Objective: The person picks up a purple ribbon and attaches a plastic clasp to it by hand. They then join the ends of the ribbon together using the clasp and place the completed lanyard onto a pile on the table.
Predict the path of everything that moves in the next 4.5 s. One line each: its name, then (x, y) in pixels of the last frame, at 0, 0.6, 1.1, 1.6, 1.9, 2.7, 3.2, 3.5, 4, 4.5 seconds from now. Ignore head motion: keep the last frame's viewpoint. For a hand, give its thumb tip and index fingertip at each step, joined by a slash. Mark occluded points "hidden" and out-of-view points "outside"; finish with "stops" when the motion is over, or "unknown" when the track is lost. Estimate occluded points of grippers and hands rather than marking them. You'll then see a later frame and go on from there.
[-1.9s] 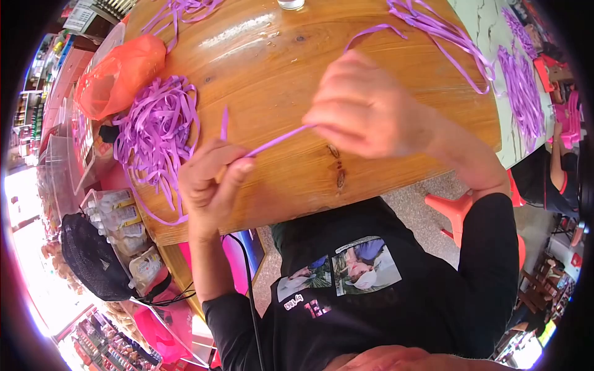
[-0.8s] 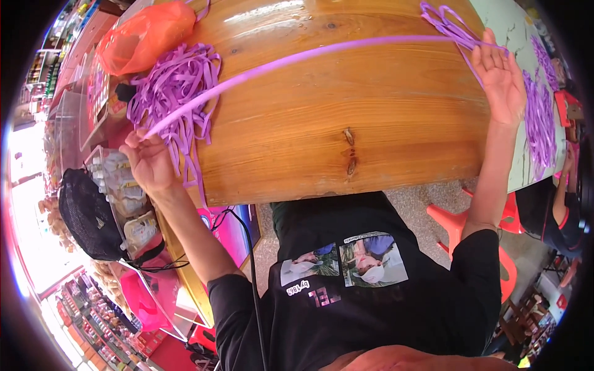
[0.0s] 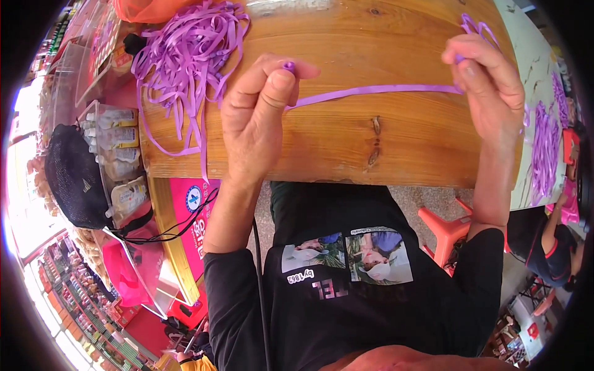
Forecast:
purple ribbon with clasp: (376, 89) (346, 158) (345, 159) (345, 161) (346, 159) (347, 155) (347, 157) (349, 158) (350, 158) (349, 152)
left hand: (282, 71)/(304, 70) (335, 111)/(339, 115) (352, 114)/(352, 113) (358, 114)/(357, 108) (361, 115)/(359, 115) (360, 117)/(358, 106) (367, 127)/(364, 112) (370, 128)/(364, 117) (370, 129)/(367, 126) (364, 111)/(364, 125)
right hand: (465, 66)/(456, 45) (375, 109)/(364, 81) (371, 111)/(364, 87) (368, 109)/(360, 88) (372, 112)/(364, 95) (372, 113)/(364, 89) (371, 116)/(366, 98) (371, 121)/(365, 97) (379, 124)/(368, 104) (377, 122)/(367, 95)

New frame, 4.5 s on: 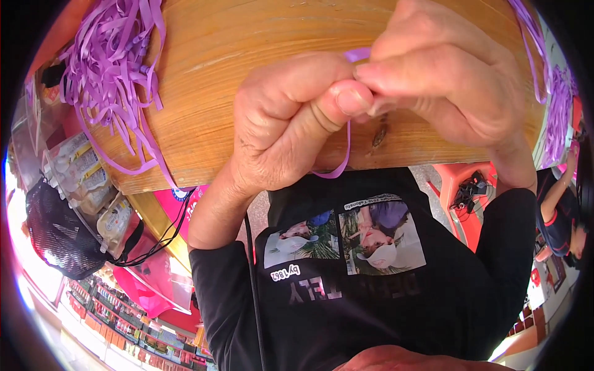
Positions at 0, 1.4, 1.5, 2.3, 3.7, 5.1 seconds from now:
purple ribbon with clasp: (346, 161) (401, 165) (402, 170) hidden (534, 27) (534, 27)
purple ribbon with clasp: hidden hidden hidden hidden outside (273, 65)
left hand: (369, 102)/(368, 116) (346, 81)/(355, 85) (355, 82)/(361, 76) (341, 41)/(337, 38) (324, 34)/outside outside
right hand: (396, 127)/(378, 79) (389, 112)/(381, 73) (399, 108)/(394, 70) unknown

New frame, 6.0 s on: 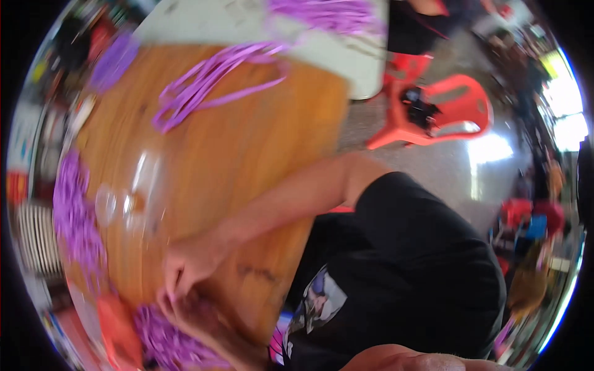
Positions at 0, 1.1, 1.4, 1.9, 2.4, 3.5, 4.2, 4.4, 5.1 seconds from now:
purple ribbon with clasp: (176, 299) (183, 333) (184, 330) (189, 327) (187, 330) stops
left hand: (169, 295)/(164, 286) (175, 287)/(174, 282) (179, 279)/(181, 275) (183, 276)/(185, 271) (183, 282)/(181, 277) stops
right hand: (181, 297)/(178, 299) (183, 280)/(171, 280) (184, 274)/(170, 276) (178, 273)/(163, 275) (181, 276)/(179, 274) (185, 277)/(175, 280) (179, 275)/(175, 279) (175, 269)/(162, 269) (188, 267)/(173, 266)

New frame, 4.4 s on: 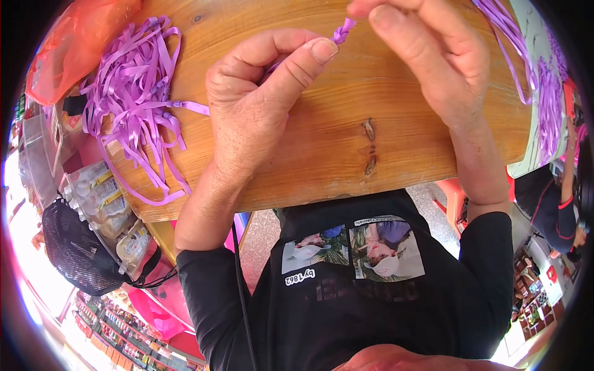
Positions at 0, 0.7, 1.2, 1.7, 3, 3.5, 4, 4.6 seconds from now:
purple ribbon with clasp: (200, 109) (192, 101) (281, 116) (424, 244) (262, 61) (304, 35) (252, 95) (246, 93)
left hand: (322, 41)/(327, 43) (312, 44)/(310, 43) (307, 47)/(306, 43) unknown
right hand: (382, 25)/outside (379, 48)/(377, 20) (364, 39)/(354, 9) (364, 119)/(272, 40) (411, 61)/(389, 44) (425, 41)/(412, 29) (436, 40)/(419, 24) (431, 46)/(418, 19)

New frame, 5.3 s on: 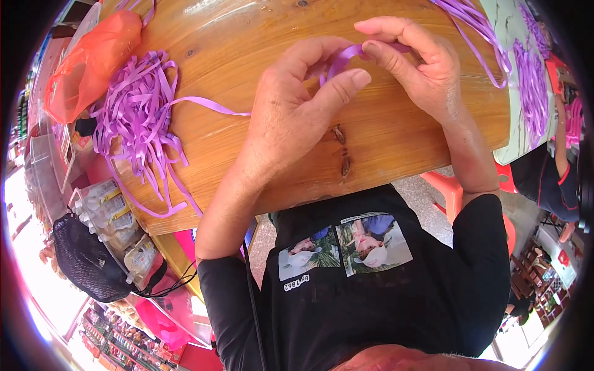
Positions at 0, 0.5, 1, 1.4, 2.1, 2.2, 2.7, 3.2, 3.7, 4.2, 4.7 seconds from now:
purple ribbon with clasp: (234, 113) (226, 108) (221, 106) (225, 107) (235, 108) (238, 108) (238, 107) (240, 105) (236, 107) (244, 103) (241, 101)
left hand: (354, 72)/(350, 52) (331, 51)/(331, 51) (331, 60)/(328, 53) (332, 53)/(330, 48) (344, 58)/(336, 46) (346, 58)/(339, 48) (340, 62)/(341, 59) (342, 60)/(336, 59) (342, 61)/(338, 56) (344, 66)/(342, 58) (330, 55)/(338, 53)
right hand: (373, 51)/(362, 26) (390, 38)/(380, 18) (366, 60)/(357, 42) (366, 60)/(347, 51) (363, 57)/(349, 40) (364, 56)/(357, 42) (366, 72)/(356, 53) (379, 77)/(358, 48) (375, 67)/(376, 48) (372, 62)/(369, 57) (367, 64)/(360, 47)

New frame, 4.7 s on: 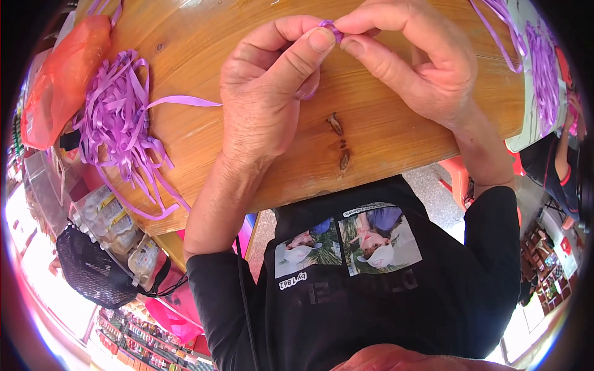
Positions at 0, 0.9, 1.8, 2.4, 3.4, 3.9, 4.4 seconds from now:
purple ribbon with clasp: (207, 103) (214, 99) (220, 97) (223, 96) (206, 105) (202, 109) (305, 8)
left hand: (318, 31)/(328, 28) (340, 55)/(339, 37) (342, 58)/(342, 49) (343, 62)/(345, 47) (326, 61)/(323, 56) (318, 60)/(318, 49) (270, 30)/(268, 16)
right hand: (367, 41)/(357, 19) (379, 45)/(375, 40) (379, 47)/(382, 32) (397, 38)/(401, 30) (395, 16)/(389, 1) (383, 42)/(376, 23) unknown

